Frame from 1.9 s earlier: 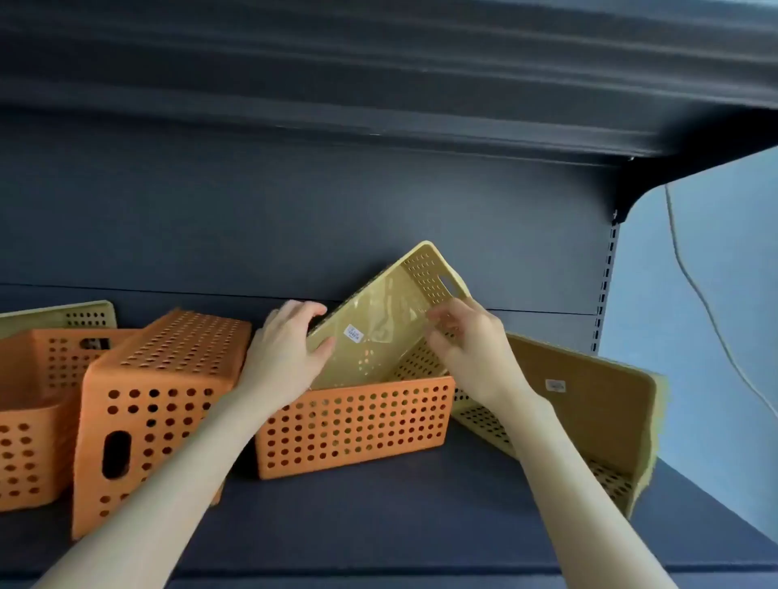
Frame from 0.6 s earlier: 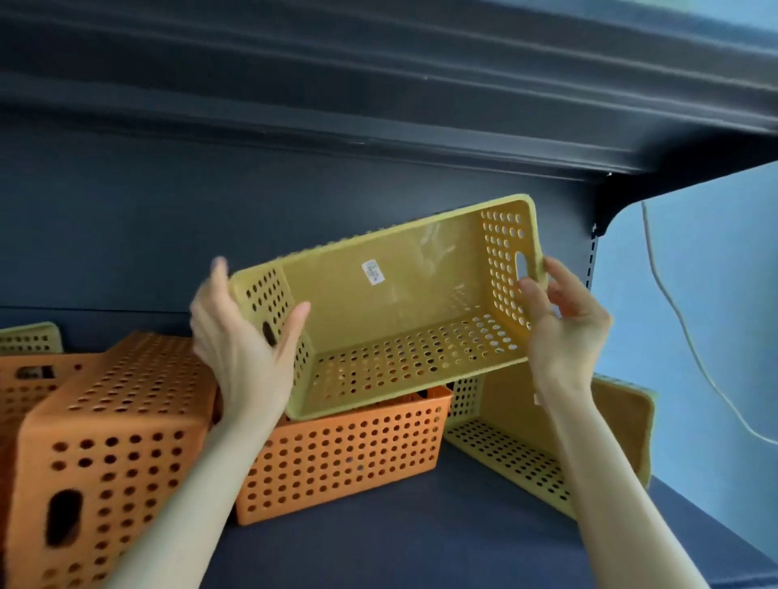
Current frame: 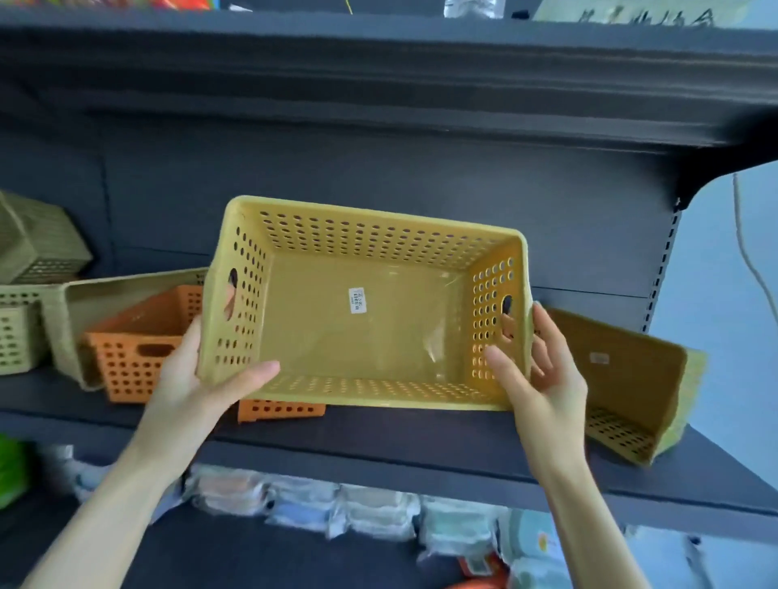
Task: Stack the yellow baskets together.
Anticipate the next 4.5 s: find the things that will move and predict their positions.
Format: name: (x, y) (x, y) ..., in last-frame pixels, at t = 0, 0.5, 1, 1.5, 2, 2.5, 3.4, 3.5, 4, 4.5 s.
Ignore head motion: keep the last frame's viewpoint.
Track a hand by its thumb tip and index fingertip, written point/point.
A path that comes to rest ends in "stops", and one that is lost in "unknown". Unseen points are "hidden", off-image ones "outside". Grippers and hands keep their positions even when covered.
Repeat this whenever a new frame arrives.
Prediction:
yellow perforated basket: (371, 306) (7, 288) outside outside outside outside outside outside outside outside
yellow perforated basket: (19, 328) (19, 328) (19, 328) (19, 328) (19, 328) outside outside outside outside outside
yellow perforated basket: (85, 311) (85, 311) (85, 311) (85, 311) (85, 311) (85, 311) (78, 319) (81, 320) (2, 281) outside
left hand: (285, 382)/(256, 295) outside outside outside outside outside outside outside outside outside
right hand: (486, 355)/(527, 300) (85, 369)/(218, 269) outside outside outside outside (7, 282)/(68, 279) (15, 273)/(68, 282) outside outside

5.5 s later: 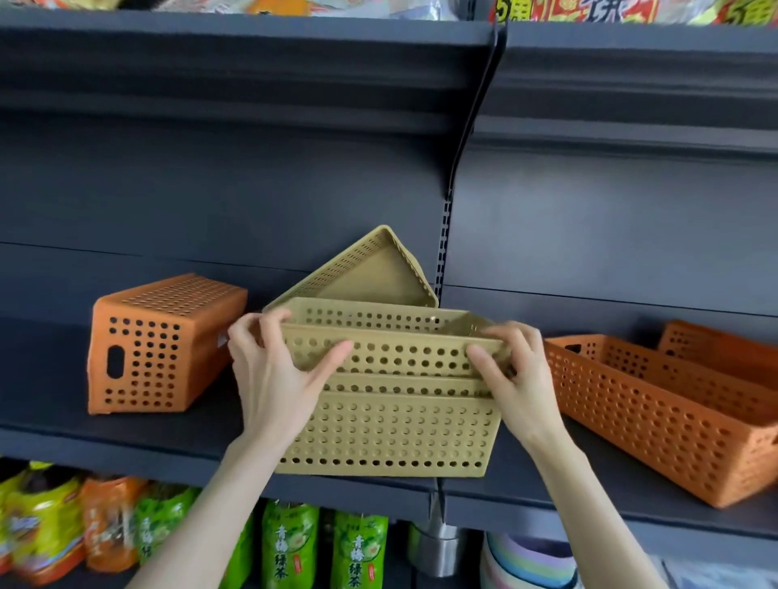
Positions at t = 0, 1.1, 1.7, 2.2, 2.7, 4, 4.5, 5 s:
yellow perforated basket: (391, 385) (391, 385) (391, 385) (391, 385) (391, 385) (384, 391) (379, 377) (367, 357)
yellow perforated basket: (389, 434) (389, 434) (389, 434) (389, 434) (389, 434) (382, 440) (377, 425) (372, 403)
yellow perforated basket: (389, 340) (389, 356) (389, 356) (389, 356) (389, 356) (381, 372) (380, 360) (366, 339)
yellow perforated basket: (362, 274) (365, 285) (366, 293) (378, 248) (402, 261) (378, 334) (380, 326) (359, 310)
left hand: (351, 344)/(291, 315) (315, 269)/(311, 264) (312, 253)/(317, 255) (317, 198)/(320, 190) (320, 246)/(291, 221) (327, 326)/(277, 304) (320, 317)/(270, 303) (494, 342)/(483, 313)
right hand: (469, 347)/(474, 335) (396, 264)/(403, 255) (396, 254)/(400, 250) (420, 190)/(426, 193) (533, 221)/(539, 225) (472, 347)/(485, 325) (454, 347)/(481, 327) (621, 344)/(626, 316)

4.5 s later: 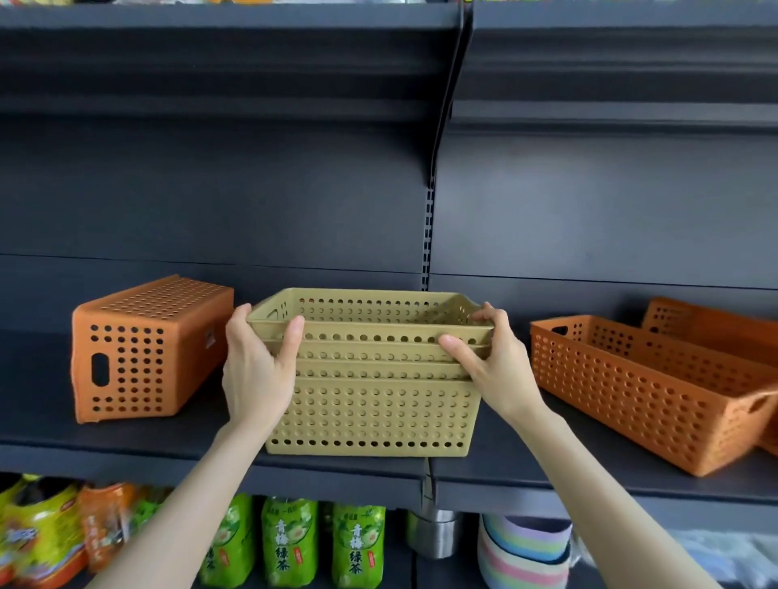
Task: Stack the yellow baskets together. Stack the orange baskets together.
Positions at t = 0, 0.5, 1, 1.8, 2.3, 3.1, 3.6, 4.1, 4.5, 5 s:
yellow perforated basket: (371, 369) (358, 350) stops
yellow perforated basket: (371, 417) (398, 408) stops
yellow perforated basket: (371, 352) (357, 332) stops
yellow perforated basket: (371, 318) (348, 303) stops
left hand: (302, 315)/(253, 303) (472, 331)/(462, 303) outside outside outside outside outside outside outside outside
right hand: (436, 337)/(465, 315) (597, 326)/(603, 299) outside outside outside outside outside outside outside outside

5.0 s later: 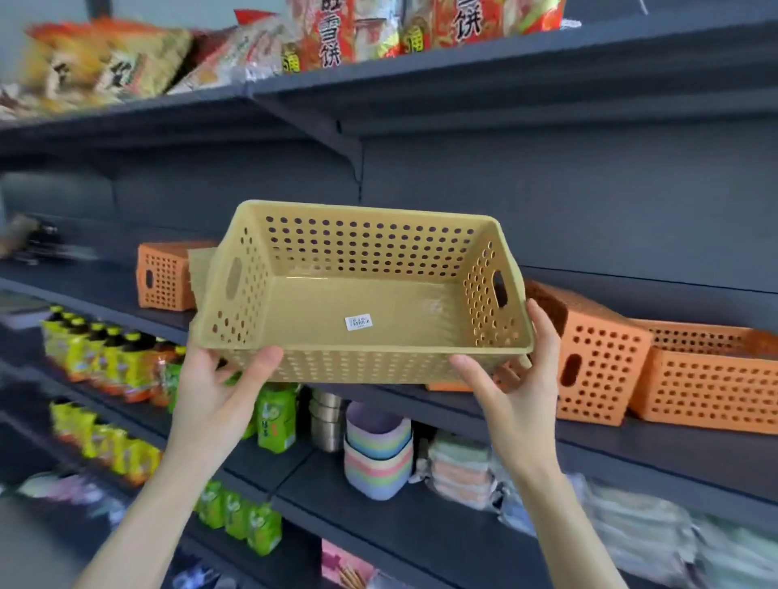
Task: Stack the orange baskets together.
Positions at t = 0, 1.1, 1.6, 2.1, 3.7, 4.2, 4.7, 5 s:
yellow perforated basket: (294, 291) (294, 291) (259, 294) (290, 303) (335, 312) stops
yellow perforated basket: (278, 321) (278, 321) (267, 328) (290, 334) (321, 343) stops
yellow perforated basket: (297, 279) (297, 279) (261, 284) (293, 291) (343, 299) stops
yellow perforated basket: (202, 265) (202, 265) (236, 261) (274, 272) (352, 287) stops
yellow perforated basket: (362, 295) (282, 237) (293, 260) (317, 262) (342, 264) stops
orange perforated basket: (168, 274) (168, 274) (168, 274) (168, 274) (161, 267) (161, 265) (149, 262) (146, 266)
orange perforated basket: (296, 295) (296, 295) (296, 295) (296, 295) (296, 295) (346, 315) (340, 311) (324, 285)
left hand: (285, 339)/(243, 296) (198, 222)/(168, 189) (211, 244)/(211, 239) (221, 245)/(227, 241) (148, 248)/(144, 240) (148, 241)/(150, 239) (136, 257)/(139, 243) (129, 269)/(127, 253)
right hand: (450, 355)/(523, 296) (261, 236)/(296, 207) (259, 261)/(283, 240) (272, 261)/(305, 245) (176, 244)/(181, 243) (222, 270)/(235, 261) (224, 269)/(228, 264) (206, 253)/(210, 248)

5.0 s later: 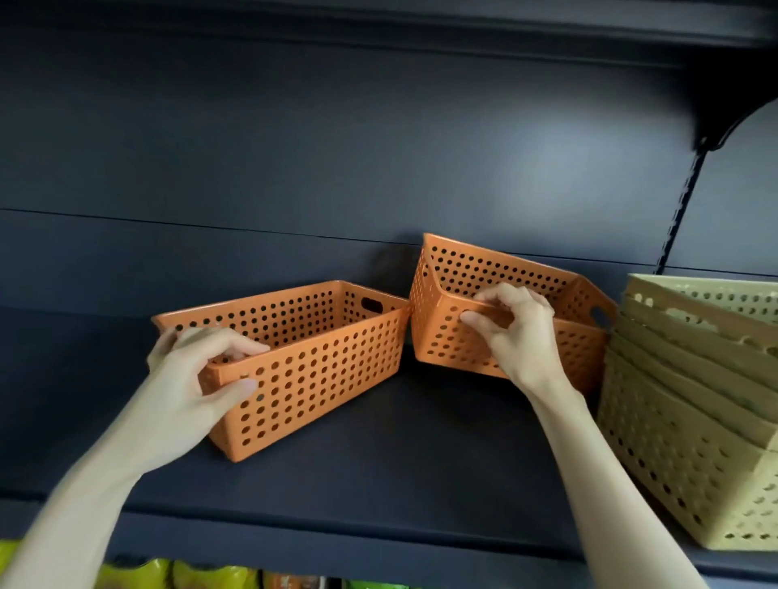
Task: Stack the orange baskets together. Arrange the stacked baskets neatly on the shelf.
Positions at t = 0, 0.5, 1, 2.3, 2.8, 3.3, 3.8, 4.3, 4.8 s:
orange perforated basket: (292, 362) (221, 348) (243, 355) (332, 367) (325, 370) (325, 370) (454, 507) hidden hidden
orange perforated basket: (504, 316) (449, 295) (358, 263) (314, 272) (320, 299) (332, 301) (470, 389) hidden hidden
left hand: (255, 385)/(272, 346) (166, 372)/(168, 345) (189, 367)/(188, 335) (262, 297)/(254, 266) (285, 316)/(255, 273) (292, 311)/(282, 295) outside unknown
right hand: (461, 312)/(470, 297) (415, 285)/(427, 271) (343, 265)/(350, 251) (378, 295)/(403, 298) (384, 324)/(415, 301) (427, 321)/(450, 292) outside unknown

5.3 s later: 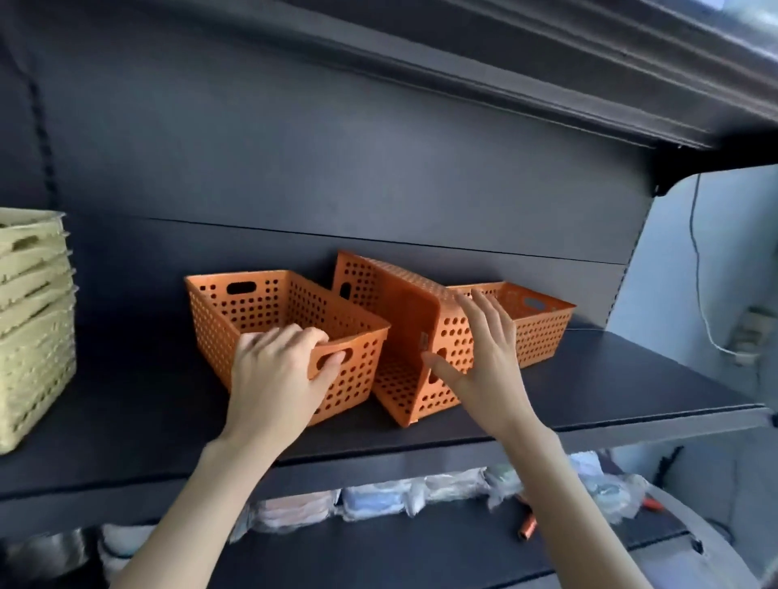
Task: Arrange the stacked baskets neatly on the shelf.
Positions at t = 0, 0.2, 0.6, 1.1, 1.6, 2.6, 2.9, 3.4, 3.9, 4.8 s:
orange perforated basket: (289, 340) (306, 348) (306, 348) (322, 371) (322, 371) (322, 371) (322, 371) (261, 380) (301, 371) (510, 282)
orange perforated basket: (407, 334) (411, 336) (411, 338) (418, 338) (443, 296) (275, 269) (267, 281) (260, 306) (298, 309) (449, 218)
left hand: (339, 353)/(321, 353) (325, 350)/(307, 357) (307, 356)/(292, 349) (431, 326)/(455, 329) (472, 304)/(469, 317) (364, 249)/(336, 247) (338, 275)/(328, 241) (337, 330)/(321, 328) (206, 303)/(222, 318) (453, 273)/(386, 221)
right hand: (423, 350)/(454, 288) (419, 358)/(454, 282) (416, 339)/(436, 295) (475, 310)/(470, 294) (527, 305)/(525, 287) (368, 283)/(342, 274) (360, 282)/(335, 283) (353, 300)/(339, 282) (355, 309)/(406, 282) (518, 266)/(570, 219)

